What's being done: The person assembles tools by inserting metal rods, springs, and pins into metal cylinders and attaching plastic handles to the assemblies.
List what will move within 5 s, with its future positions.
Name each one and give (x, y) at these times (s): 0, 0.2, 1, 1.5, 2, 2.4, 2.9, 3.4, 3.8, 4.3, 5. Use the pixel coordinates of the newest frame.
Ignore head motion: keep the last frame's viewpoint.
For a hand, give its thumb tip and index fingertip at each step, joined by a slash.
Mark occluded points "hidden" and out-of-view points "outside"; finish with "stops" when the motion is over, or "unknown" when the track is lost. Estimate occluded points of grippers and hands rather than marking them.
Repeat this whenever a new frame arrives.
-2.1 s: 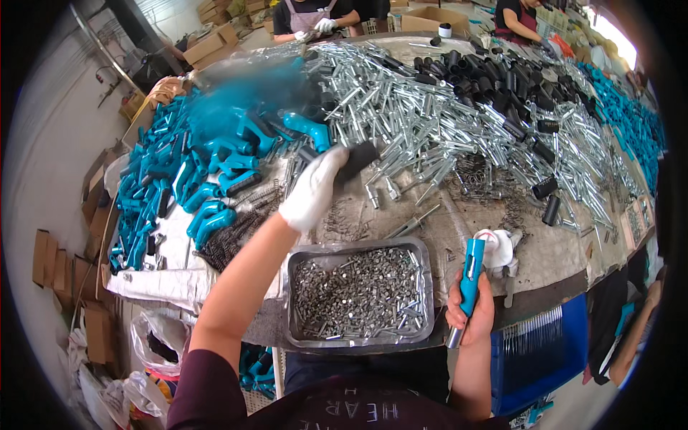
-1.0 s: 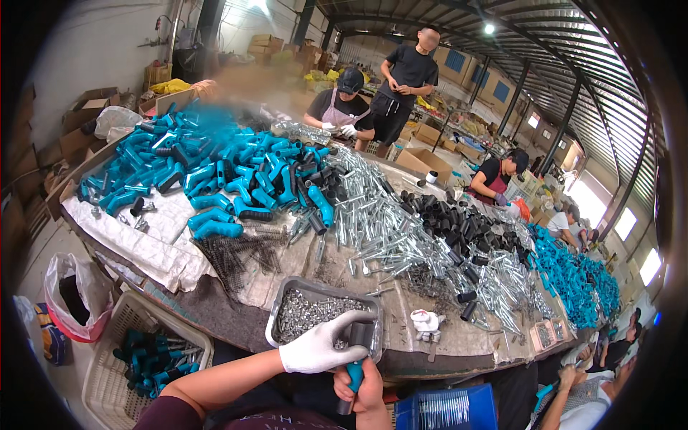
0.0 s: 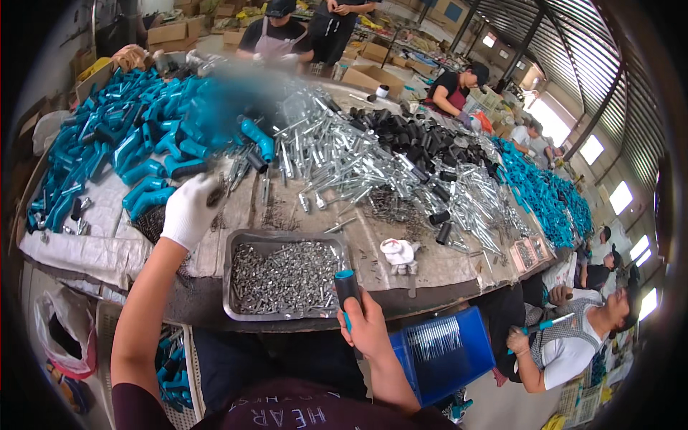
teal tube with metal end: (347, 317) (338, 319) (328, 308) (333, 321) (328, 348) (318, 365) (337, 334) (349, 330) (359, 327) (342, 329) (402, 308)
black plastic sleeve: (347, 288) (334, 289) (327, 280) (319, 301) (311, 315) (299, 346) (323, 303) (303, 316) (353, 297) (351, 315) (436, 310)
teal pistol handle with black grip: (151, 200) (151, 200) (170, 185) (284, 194) (307, 233) (269, 274) (293, 256) (279, 268) (332, 232) (361, 228) (485, 313)
left hand: (222, 199)/(216, 191) (309, 249)/(309, 236) (158, 192)/(161, 178) (298, 210)/(282, 163) (310, 252)/(301, 210) (231, 221)/(313, 237) (273, 220)/(289, 221) (286, 210)/(294, 217) (292, 211)/(299, 196) (411, 283)/(403, 281) (311, 209)/(312, 203)
right hand: (344, 303)/(339, 294) (334, 300)/(331, 296) (324, 291)/(322, 284) (310, 314)/(321, 293) (317, 315)/(298, 316) (318, 333)/(273, 355) (329, 309)/(310, 306) (309, 329)/(302, 323) (371, 291)/(326, 308) (322, 344)/(321, 337) (418, 305)/(378, 293)

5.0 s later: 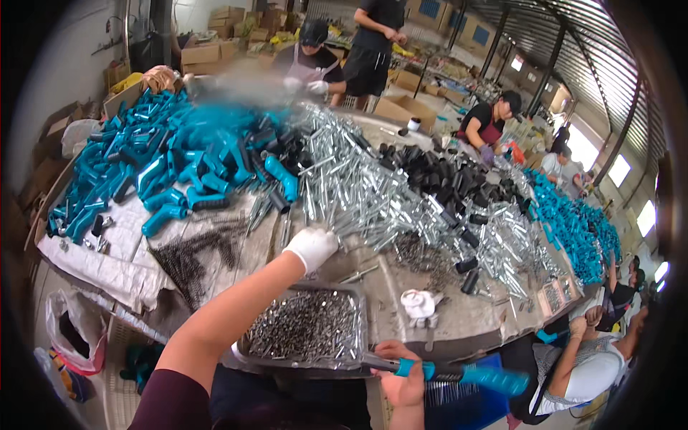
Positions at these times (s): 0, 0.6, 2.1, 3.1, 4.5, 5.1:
teal tube with metal end: (412, 369) (408, 373) (374, 389) (381, 381) (384, 385) (360, 396)
black plastic sleeve: (447, 373) (437, 383) (410, 394) (415, 382) (424, 387) (403, 387)
teal pistol handle with black grip: (497, 379) (477, 401) (463, 395) (455, 368) (480, 373) (473, 347)
metal cylinder with rod: hidden (338, 337) (304, 373) (314, 381) (328, 377) (317, 398)
left hand: (331, 254)/(333, 247) (333, 344)/(336, 328) (302, 382)/(309, 369) (320, 381)/(321, 369) (304, 397)/(310, 371) (323, 404)/(319, 397)
right hand: (428, 367)/(389, 351) (377, 369)/(382, 352) (342, 384)/(342, 368) (359, 377)/(350, 368) (352, 378)/(347, 373) (323, 399)/(328, 397)

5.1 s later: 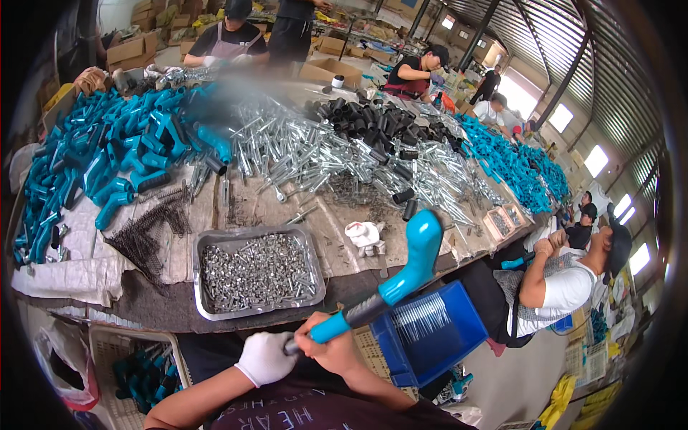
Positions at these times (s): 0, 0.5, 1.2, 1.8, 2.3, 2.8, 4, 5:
teal tube with metal end: (328, 329) (284, 329) hidden hidden hidden hidden (126, 360) hidden
black plastic sleeve: (365, 310) (300, 331) hidden hidden hidden hidden (118, 370) hidden
teal pistol handle with black grip: (419, 256) (336, 338) hidden hidden hidden hidden (100, 379) hidden
metal cylinder with rod: (291, 347) hidden hidden hidden hidden hidden (137, 351) hidden
metal cylinder with rod: (300, 216) (300, 216) (300, 216) (300, 216) (300, 216) (300, 216) (300, 216) (277, 235)
left hand: (298, 351)/(293, 345) (265, 322)/(265, 308) (245, 338)/(245, 335) (247, 290)/(248, 291) (231, 320)/(232, 324) (245, 354)/(251, 353) (101, 378)/(101, 375) (236, 248)/(223, 217)
right hand: (294, 340)/(298, 337) (326, 346)/(327, 341) (262, 336)/(256, 323) (317, 345)/(313, 333) (313, 341)/(312, 337) (319, 348)/(318, 348) (274, 364)/(267, 362) (274, 219)/(274, 209)

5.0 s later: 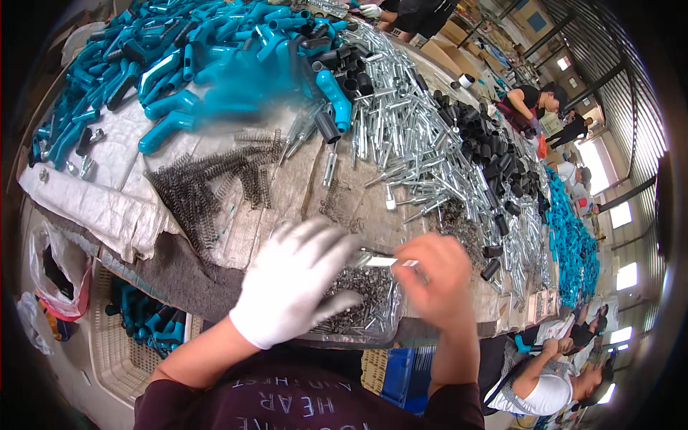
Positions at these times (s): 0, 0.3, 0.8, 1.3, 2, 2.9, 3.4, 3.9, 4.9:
metal cylinder with rod: (378, 260) (258, 255) (267, 273) (278, 269) (263, 251) (339, 283) (316, 297) (252, 252) (254, 254)
teal pistol handle: (334, 97) (334, 97) (303, 98) (266, 128) stops
slotted metal sleeve: hidden hidden hidden hidden hidden (368, 288) (354, 305) (265, 239) (269, 242)
left hand: (342, 287)/(345, 246) (264, 261)/(256, 255) (271, 272)/(263, 267) (270, 270)/(263, 265) (269, 259)/(260, 253) (343, 292)/(356, 275) (316, 314)/(327, 288) (257, 259)/(255, 251) (258, 261)/(258, 257)
right hand: (399, 266)/(407, 256) (388, 165)/(389, 156) (314, 116)/(331, 106) (306, 102)/(300, 95) (300, 115)/(300, 113) (338, 315)/(333, 306) (379, 305)/(365, 295) (335, 205)/(338, 194) (405, 192)/(401, 193)

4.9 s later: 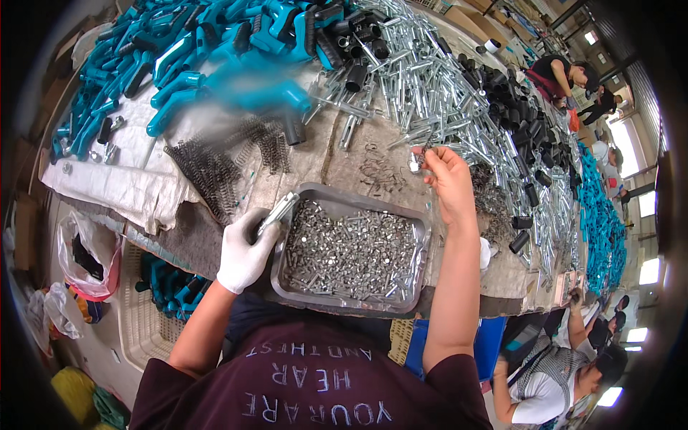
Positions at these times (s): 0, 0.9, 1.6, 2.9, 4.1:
metal cylinder with rod: (272, 218) (302, 269) (357, 294) (375, 304) (388, 309)
slotted metal sleeve: (285, 205) (336, 268) (387, 295) (399, 301) (414, 305)
small wire spring: (426, 150) (368, 265) (403, 294) hidden hidden
left hand: (274, 225)/(274, 221) (315, 282)/(313, 256) (363, 310)/(367, 281) (389, 327)/(376, 303) (394, 301)/(378, 314)
right hand: (425, 151)/(422, 153) (382, 282)/(379, 258) (386, 306)/(394, 280) (443, 315)/(460, 303) (446, 309)/(445, 286)

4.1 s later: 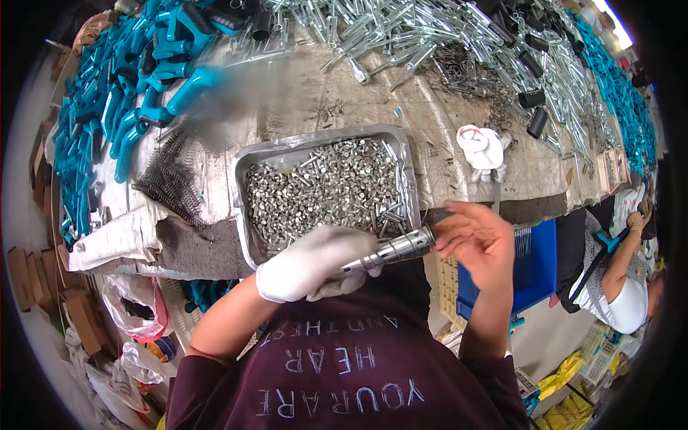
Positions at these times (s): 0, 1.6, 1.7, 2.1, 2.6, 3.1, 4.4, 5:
metal cylinder with rod: (373, 258) (325, 203) (334, 201) (311, 225) (294, 226) (304, 224) (317, 209) (324, 206)
slotted metal sleeve: (406, 245) hidden hidden (331, 198) (316, 209) (324, 209) (341, 191) hidden
thin metal firing pin rod: hidden (548, 233) (550, 232) (378, 198) (410, 167) (374, 177) (366, 175) hidden
left hand: (374, 248)/(366, 266) (332, 224)/(333, 239) (342, 219)/(342, 236) (328, 237)/(317, 223) (286, 234)/(288, 233) (298, 231)/(295, 238) (310, 216)/(310, 224) (328, 208)/(328, 218)
right hand: (455, 238)/(449, 207) (553, 239)/(548, 237) (565, 237)/(559, 232) (391, 191)/(381, 190) (447, 149)/(435, 143) (400, 157)/(388, 156) (372, 165)/(351, 156) (223, 76)/(216, 48)

